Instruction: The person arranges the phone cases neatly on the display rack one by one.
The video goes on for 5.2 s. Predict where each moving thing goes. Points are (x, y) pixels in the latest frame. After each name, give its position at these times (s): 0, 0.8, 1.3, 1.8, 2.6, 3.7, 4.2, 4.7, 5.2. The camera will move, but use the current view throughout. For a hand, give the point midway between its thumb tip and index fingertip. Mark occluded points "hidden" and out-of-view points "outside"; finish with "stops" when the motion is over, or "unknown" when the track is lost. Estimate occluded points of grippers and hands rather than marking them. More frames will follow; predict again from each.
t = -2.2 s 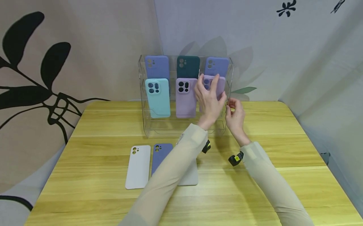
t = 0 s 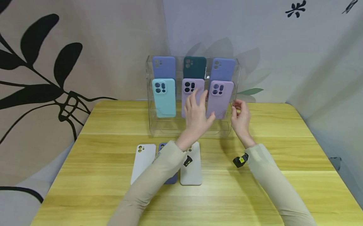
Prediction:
white phone case with small camera cutout: (143, 163) (143, 163) (143, 163) (143, 163) (143, 164) (143, 163) (145, 159) (152, 153) (159, 145)
left hand: (207, 101) (170, 120) (156, 131) (148, 141) (150, 149) (150, 148) (152, 144) (159, 138) (166, 131)

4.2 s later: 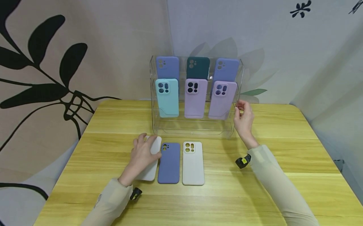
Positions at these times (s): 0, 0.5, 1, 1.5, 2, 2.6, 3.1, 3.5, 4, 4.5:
white phone case with small camera cutout: (149, 158) (155, 152) (163, 145) (169, 134) (173, 116) (170, 112) (170, 115) (173, 116) (171, 119) (170, 118)
left hand: (155, 144) (162, 138) (169, 131) (174, 120) (178, 105) (175, 101) (175, 105) (177, 107) (174, 110) (174, 110)

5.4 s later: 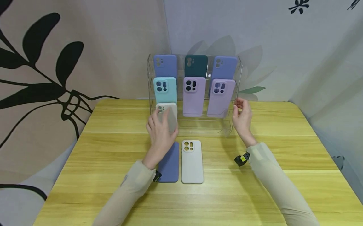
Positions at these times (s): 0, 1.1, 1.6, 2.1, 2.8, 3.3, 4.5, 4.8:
blue phone case: (168, 162) (168, 162) (168, 162) (169, 162) (167, 162) (166, 161) (174, 154) (178, 149)
left hand: (169, 118) (173, 143) (173, 146) (173, 148) (173, 150) (173, 149) (178, 141) (182, 136)

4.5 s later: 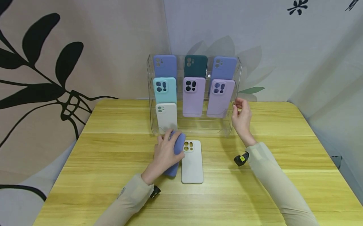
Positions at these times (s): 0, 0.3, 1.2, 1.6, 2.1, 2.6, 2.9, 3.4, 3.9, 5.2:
blue phone case: (174, 154) (178, 150) (198, 121) (199, 111) (198, 112) (196, 114) (196, 115) (194, 117) stops
left hand: (178, 141) (182, 137) (201, 110) (201, 101) (201, 102) (199, 104) (199, 105) (197, 108) (196, 110) (196, 141)

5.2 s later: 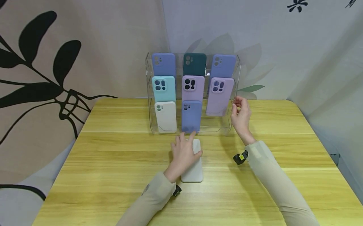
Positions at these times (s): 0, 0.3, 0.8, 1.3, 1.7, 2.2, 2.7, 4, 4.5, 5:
white phone case with large camera cutout: (192, 161) (192, 161) (192, 161) (192, 160) (191, 160) (191, 160) (195, 156) (218, 111) (219, 108) (219, 114)
left hand: (195, 140) (196, 147) (196, 149) (196, 149) (197, 149) (197, 148) (201, 143) (221, 101) (222, 99) (222, 105)

